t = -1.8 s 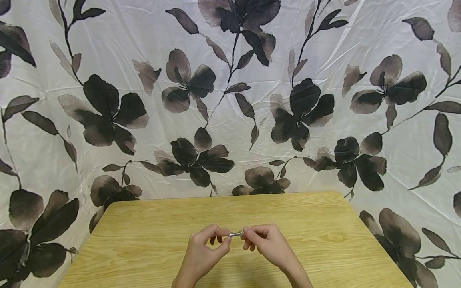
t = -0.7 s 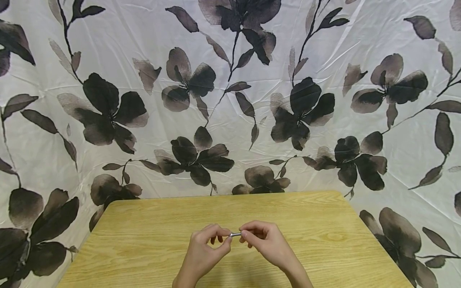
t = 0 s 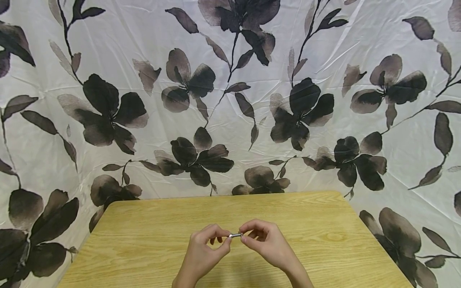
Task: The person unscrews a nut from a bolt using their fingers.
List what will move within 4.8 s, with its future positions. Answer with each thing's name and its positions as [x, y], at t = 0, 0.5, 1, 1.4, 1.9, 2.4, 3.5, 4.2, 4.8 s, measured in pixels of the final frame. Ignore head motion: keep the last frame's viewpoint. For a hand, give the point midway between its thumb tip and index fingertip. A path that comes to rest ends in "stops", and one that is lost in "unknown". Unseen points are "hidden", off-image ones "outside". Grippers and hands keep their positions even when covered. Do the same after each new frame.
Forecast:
silver metal bolt: [235, 235] [235, 235] [235, 235] [234, 235] [234, 235] [232, 235] [227, 242] [226, 247] [227, 252]
small silver hex nut: [242, 234] [242, 234] [242, 234] [242, 234] [242, 233] [241, 232] [240, 238] [239, 247] [238, 251]
left hand: [224, 237] [224, 237] [224, 237] [223, 236] [223, 236] [222, 236] [217, 243] [217, 248] [218, 250]
right hand: [233, 232] [233, 233] [232, 233] [233, 233] [234, 232] [234, 232] [232, 238] [231, 247] [230, 252]

